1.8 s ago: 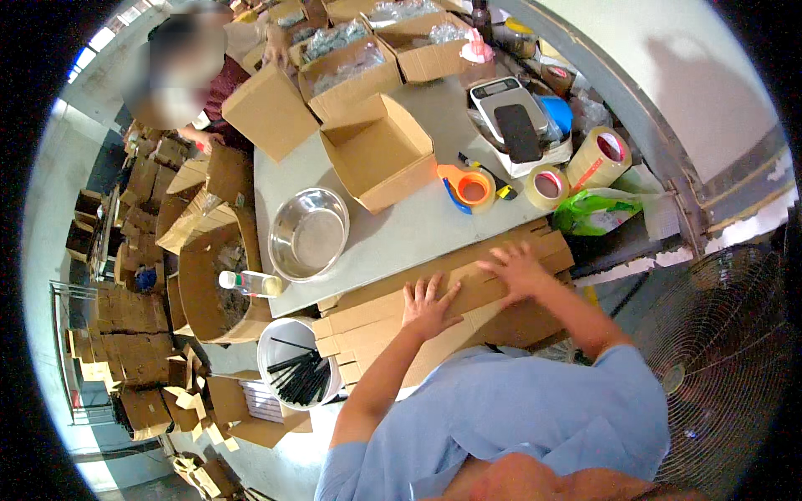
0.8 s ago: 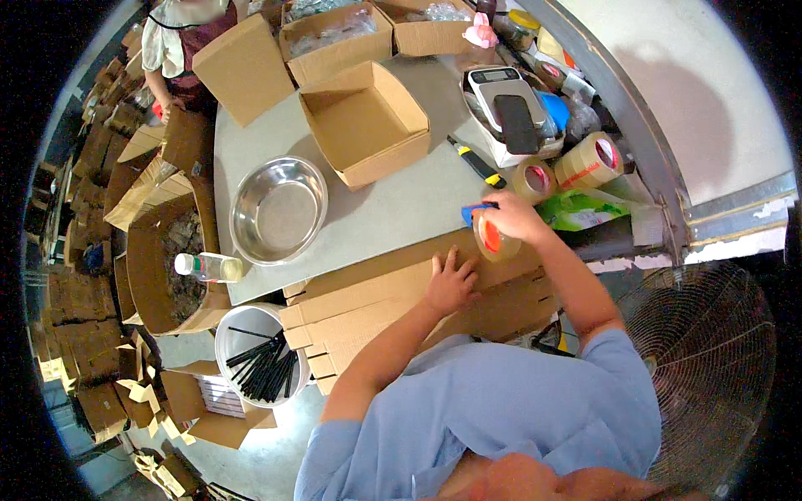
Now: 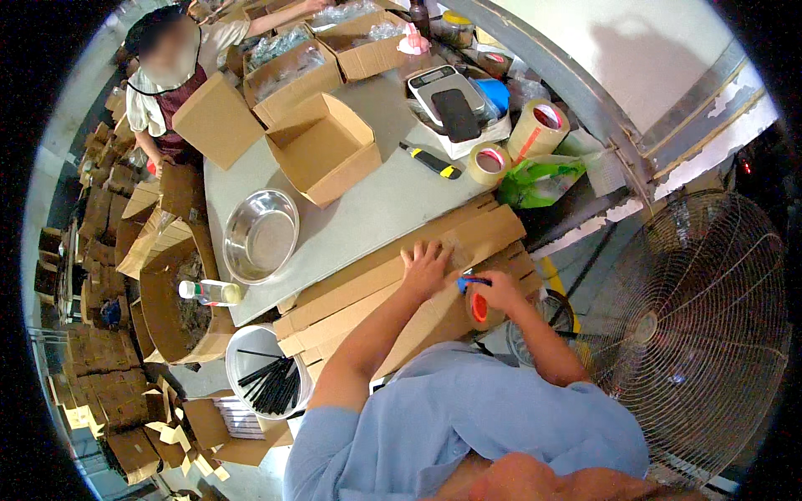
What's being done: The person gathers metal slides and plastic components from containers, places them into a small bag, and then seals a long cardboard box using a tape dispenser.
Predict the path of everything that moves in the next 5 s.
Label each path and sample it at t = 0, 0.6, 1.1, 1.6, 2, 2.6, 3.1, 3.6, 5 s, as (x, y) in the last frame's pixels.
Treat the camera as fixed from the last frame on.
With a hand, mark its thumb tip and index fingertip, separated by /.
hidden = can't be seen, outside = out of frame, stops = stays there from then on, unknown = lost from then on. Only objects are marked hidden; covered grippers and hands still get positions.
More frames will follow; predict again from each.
orange and blue tape dispenser: (477, 302) (421, 353) (336, 312) (371, 364) (388, 268) (377, 267) (377, 267) (376, 267) (329, 312)
long folded cardboard box: (407, 272) (379, 286) (370, 290) (372, 291) (369, 283) (357, 301) (359, 306) (360, 292) (378, 286)
left hand: (458, 276)/(449, 249) (378, 318)/(372, 286) (342, 338)/(338, 314) (349, 334)/(338, 312) (364, 312)/(354, 275) (317, 318)/(301, 335) (309, 324)/(310, 332) (311, 321)/(306, 322) (311, 317)/(297, 321)
right hand: (475, 285)/(478, 280) (415, 337)/(412, 326) (321, 295)/(326, 285) (365, 342)/(374, 341) (388, 307)/(376, 285) (303, 325)/(298, 326) (298, 326)/(299, 318) (378, 305)/(381, 284) (343, 315)/(324, 309)

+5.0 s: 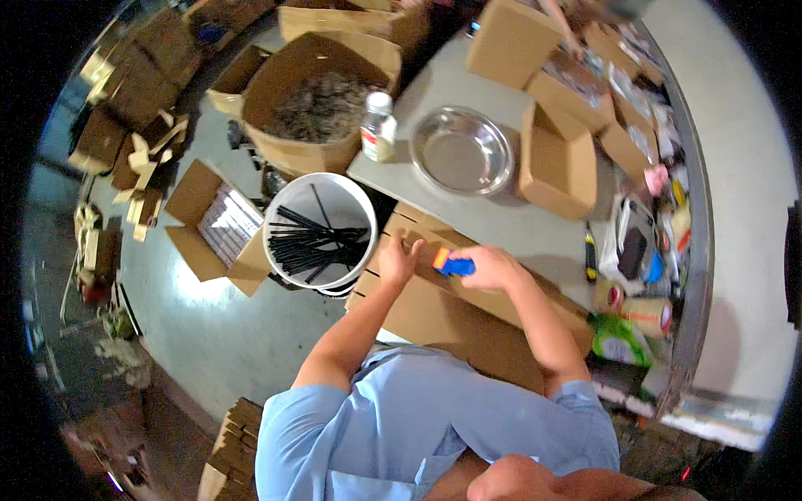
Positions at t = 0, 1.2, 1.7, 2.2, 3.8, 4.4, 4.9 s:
orange and blue tape dispenser: (456, 264) (511, 339) (511, 339) (511, 339) (565, 343) (565, 262) (565, 262)
long folded cardboard box: (491, 286) (472, 334) (488, 328) (478, 332) (507, 330) (482, 326) (446, 338)
left hand: (420, 242)/(401, 229) (512, 316)/(520, 300) (531, 338)/(540, 330) (524, 341)/(526, 324) (537, 359)/(543, 343) (424, 303)/(419, 270) (359, 269)/(354, 258)
right hand: (468, 281)/(454, 258) (525, 342)/(549, 346) (524, 340)/(538, 347) (521, 346)/(524, 351) (570, 339)/(578, 348) (560, 311)/(573, 307) (523, 377)/(518, 376)

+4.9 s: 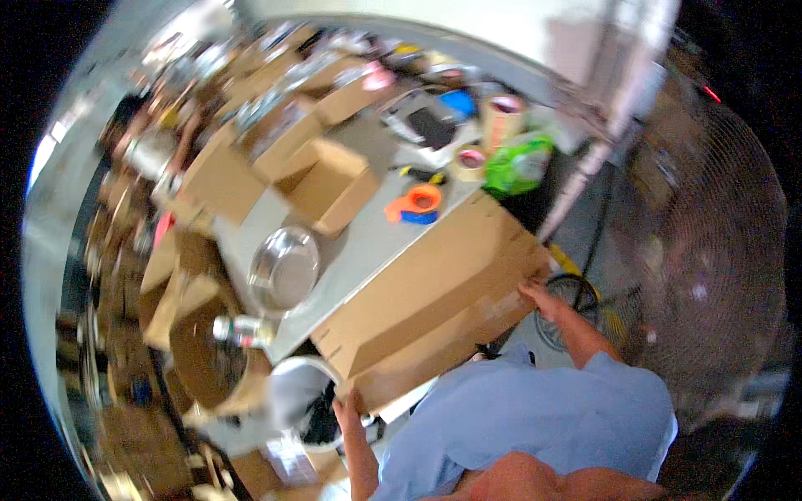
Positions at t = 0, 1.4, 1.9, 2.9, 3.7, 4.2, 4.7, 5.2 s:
long folded cardboard box: (445, 344) outside outside hidden hidden hidden hidden hidden
left hand: (352, 391)/(345, 389) outside outside (436, 421)/(439, 407) (355, 346)/(325, 349) (339, 343)/(323, 360) (352, 329)/(340, 329) (400, 311)/(375, 288)
right hand: (520, 280)/(523, 281) outside outside (551, 451)/(547, 450) (511, 232)/(521, 222) (495, 242)/(502, 228) (489, 241)/(491, 205) (458, 261)/(437, 230)

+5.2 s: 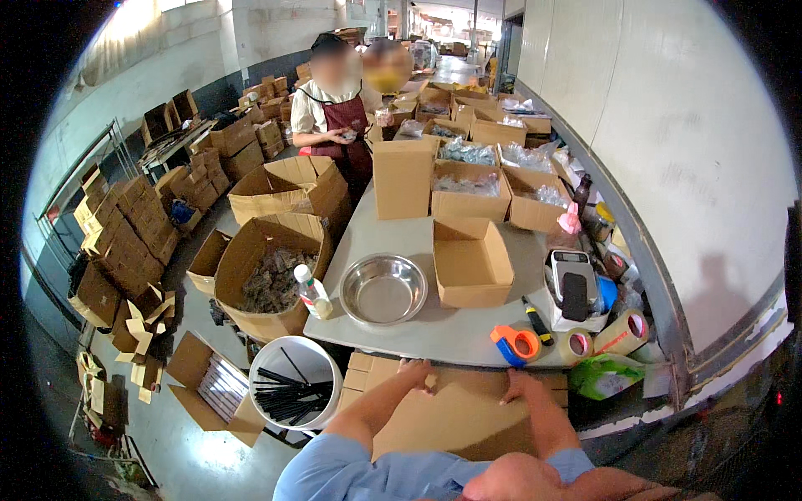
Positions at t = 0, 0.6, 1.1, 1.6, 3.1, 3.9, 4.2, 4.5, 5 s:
flat slotted cardboard sheet: (457, 411) (462, 413) (460, 417) (460, 416) (462, 408) (458, 400) (456, 398) (452, 403) (443, 401)
left hand: (427, 397)/(428, 364) (425, 401)/(425, 376) (427, 401)/(429, 382) (428, 400)/(427, 384) (420, 409)/(422, 400) (421, 444)/(430, 406) (420, 447)/(430, 407) (421, 442)/(422, 403) (320, 384)/(312, 370)
right hand: (501, 405)/(509, 370) (501, 410)/(508, 395) (503, 413)/(506, 403) (502, 413)/(509, 396) (510, 412)/(515, 404) (509, 373)/(516, 358) (440, 424)/(449, 401) (433, 433)/(438, 411) (433, 427)/(448, 403)

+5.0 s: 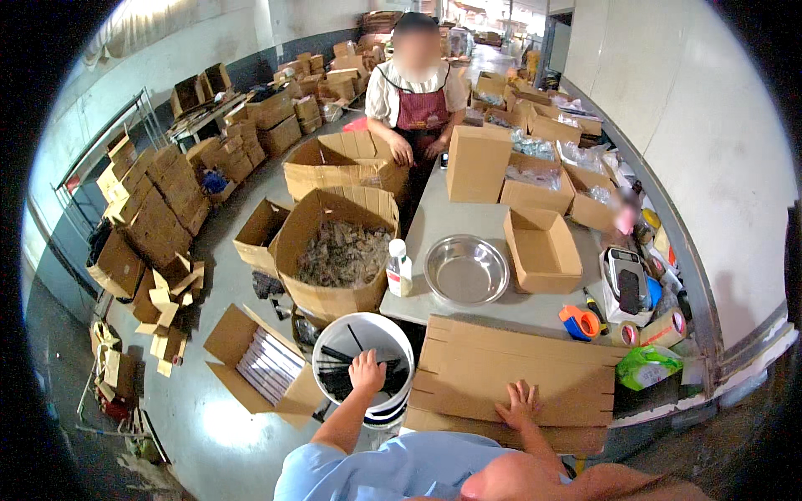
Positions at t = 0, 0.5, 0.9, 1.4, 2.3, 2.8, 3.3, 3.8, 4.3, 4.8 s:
bunch of black rods: hidden hidden (371, 377) (357, 385) (378, 359) (384, 348) (498, 362) stops
left hand: (380, 364)/(374, 349) (392, 397)/(391, 387) (388, 395)/(386, 394) (359, 399)/(357, 400) (354, 389)/(348, 385) (359, 373)/(357, 362) (483, 370)/(487, 353) (444, 365)/(435, 342) (437, 360)/(434, 343) (441, 370)/(435, 349)
right hand: (496, 406)/(510, 382) (498, 409)/(517, 387) (499, 409)/(517, 391) (499, 409)/(513, 384) (482, 411)/(501, 385) (486, 413)/(504, 387) (480, 412)/(498, 388) (530, 379)/(564, 359) (531, 377)/(556, 362) (530, 378)/(558, 363)

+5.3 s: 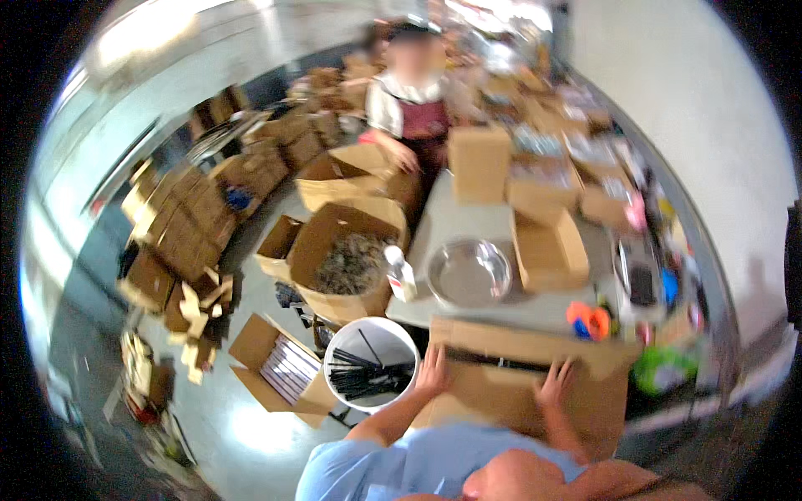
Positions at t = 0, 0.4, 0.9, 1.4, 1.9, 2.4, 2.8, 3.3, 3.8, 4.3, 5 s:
flat slotted cardboard sheet: (520, 382) (503, 382) (499, 379) (514, 394) (512, 390) (519, 386) (523, 387) (521, 387) (526, 383) (530, 381) (522, 384)
bunch of black rods: (499, 362) (515, 365) (515, 365) (515, 365) (515, 365) (515, 365) (531, 366) stops
white metal drawer slide: hidden hidden hidden (311, 369) (336, 332) (498, 362) (494, 363) (494, 367) (502, 361) stops
left hand: (454, 375)/(440, 347) (415, 413)/(398, 397) (329, 392)/(325, 394) (320, 381)/(318, 379) (345, 374)/(334, 363) (457, 363)/(462, 349) (455, 365)/(442, 340) (455, 367)/(439, 352) (460, 363)/(452, 344) stops
right hand: (536, 380)/(559, 358) (482, 404)/(488, 379) (461, 404)/(474, 379) (459, 414)/(484, 391) (447, 409)/(468, 384) (540, 403)/(557, 389) (554, 383)/(568, 369) (556, 381)/(572, 369) (556, 380)/(565, 368) (538, 379)/(552, 364) (541, 382)/(555, 366)

